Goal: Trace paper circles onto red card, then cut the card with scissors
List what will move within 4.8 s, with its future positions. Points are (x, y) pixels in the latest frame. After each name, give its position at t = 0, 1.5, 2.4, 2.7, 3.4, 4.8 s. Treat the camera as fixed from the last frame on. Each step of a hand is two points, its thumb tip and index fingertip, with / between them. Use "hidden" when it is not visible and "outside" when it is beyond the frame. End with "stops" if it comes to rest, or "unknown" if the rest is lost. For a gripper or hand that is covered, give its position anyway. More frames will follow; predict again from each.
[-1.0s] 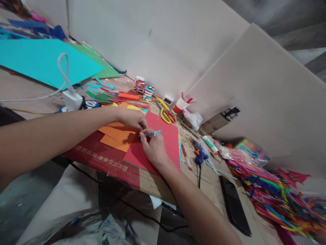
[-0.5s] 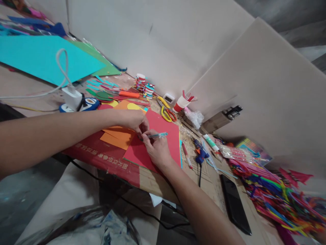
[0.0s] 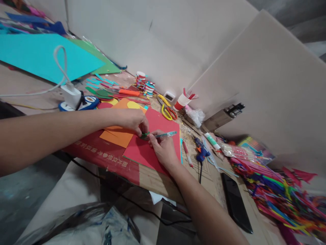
blue and clear pen: (162, 135) (154, 133) (162, 136) (166, 135) (167, 133) (176, 134)
green paper circle: (144, 135) (144, 135) (144, 135) (144, 135) (144, 135) (148, 130)
left hand: (138, 134)/(146, 136) (137, 130)/(142, 135) (140, 135)/(145, 137) (140, 136)/(146, 137) (141, 136)/(144, 139) (142, 133)/(143, 129)
right hand: (150, 135)/(148, 139) (143, 132)/(139, 134) (149, 135)/(148, 140) (152, 136)/(150, 140) (156, 132)/(155, 138) (167, 130)/(164, 134)

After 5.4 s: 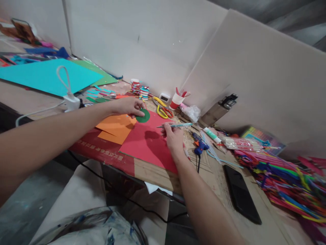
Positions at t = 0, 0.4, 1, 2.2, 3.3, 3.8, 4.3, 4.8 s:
blue and clear pen: (174, 126) (189, 126) (185, 128) (198, 127) (196, 128) (205, 129) (201, 125) (191, 125)
green paper circle: (143, 116) (151, 145) (125, 124) (138, 105) (147, 150) stops
left hand: (146, 116)/(143, 114) (150, 142)/(150, 141) (129, 121)/(125, 120) (139, 105)/(138, 101) (152, 134)/(149, 135) (149, 118)/(144, 120) (145, 111)/(141, 113) (146, 112)/(140, 115)
right hand: (165, 121)/(163, 126) (180, 120)/(176, 125) (175, 124)/(172, 128) (197, 122)/(191, 125) (189, 121)/(185, 126) (202, 123)/(195, 125) (191, 128)/(190, 126) (185, 128)/(181, 126)

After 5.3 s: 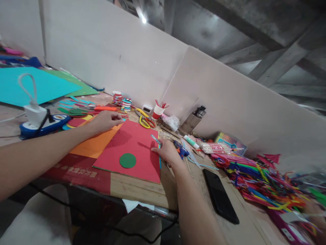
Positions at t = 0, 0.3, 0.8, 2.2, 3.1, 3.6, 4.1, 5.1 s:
blue and clear pen: (158, 142) (158, 141) (176, 135) (169, 136) stops
green paper circle: (128, 161) (128, 161) (128, 161) (126, 159) (136, 144) stops
yellow paper circle: (110, 120) (110, 120) (110, 120) (110, 120) (110, 120) (110, 121) (113, 113) (129, 161)
left hand: (125, 122)/(120, 124) (126, 123)/(122, 125) (125, 160)/(128, 160) (126, 161)/(134, 155) (117, 119)/(112, 117) (114, 120)/(112, 119) (116, 108)/(114, 107) (125, 157)/(128, 154)
right hand: (152, 149)/(153, 145) (152, 146)/(154, 144) (176, 125)/(165, 130) (167, 127)/(156, 136) stops

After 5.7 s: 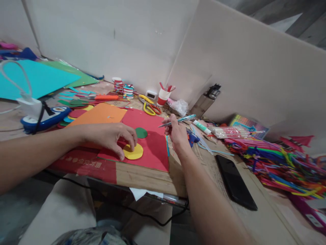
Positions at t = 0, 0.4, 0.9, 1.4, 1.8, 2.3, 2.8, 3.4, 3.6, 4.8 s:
blue and clear pen: (178, 121) (177, 122) (175, 122) (176, 121) (176, 121) (175, 122) (174, 123) (166, 128) (165, 134) (159, 142)
left hand: (125, 157)/(132, 153) (131, 156)/(131, 152) (131, 156)/(130, 153) (128, 119)/(127, 127) (127, 158)/(135, 161) (127, 160)/(133, 156) (130, 154)/(134, 156) (136, 152)/(135, 156) (134, 151)/(139, 157) (134, 155)/(137, 155)
right hand: (171, 112)/(163, 123) (171, 112)/(162, 123) (169, 113)/(161, 124) (170, 113)/(161, 124) (170, 112)/(162, 124) (168, 113)/(160, 125) (167, 113)/(159, 126) (151, 125)/(151, 129) (152, 132)/(152, 139) (147, 140)/(146, 147)

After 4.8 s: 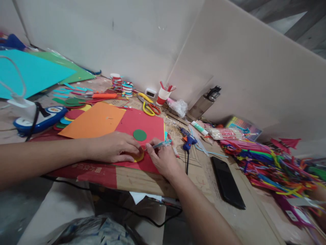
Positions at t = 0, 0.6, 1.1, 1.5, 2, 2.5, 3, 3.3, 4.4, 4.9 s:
left hand: (133, 159)/(137, 159) (133, 157)/(135, 161) (132, 156)/(136, 161) (130, 155)/(135, 160) (131, 156)/(135, 161) (132, 156)/(135, 161) (129, 154)/(134, 161) (127, 152)/(133, 160) (129, 154)/(134, 160) (131, 155)/(138, 161)
right hand: (147, 144)/(146, 151) (146, 147)/(148, 156) (144, 149)/(147, 157) (144, 148)/(147, 157) (143, 150)/(146, 158) (143, 150)/(145, 158) (142, 150)/(146, 159) (140, 150)/(139, 159) (137, 153)/(139, 161) (145, 148)/(145, 157)

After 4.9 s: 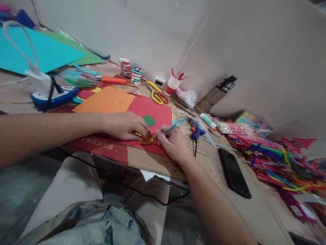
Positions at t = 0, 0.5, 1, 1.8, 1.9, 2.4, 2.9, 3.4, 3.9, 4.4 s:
blue and clear pen: (172, 128) (178, 121) (165, 120) (166, 121) (167, 122) (171, 127) (164, 119) (157, 118) (162, 118) (163, 118)
left hand: (142, 138)/(148, 143) (140, 139)/(145, 145) (141, 138)/(147, 145) (142, 138)/(148, 145) (142, 138)/(148, 145) (141, 139)/(148, 145) (141, 147)/(147, 143) (141, 148)/(150, 144) (139, 149)/(148, 143) (137, 156)/(147, 144)
right hand: (156, 131)/(156, 140) (162, 120)/(161, 128) (152, 120)/(152, 127) (153, 122)/(153, 129) (154, 122)/(154, 129) (158, 127)/(158, 134) (149, 118)/(148, 124) (144, 118)/(144, 125) (148, 119)/(148, 125) (149, 118)/(149, 124)

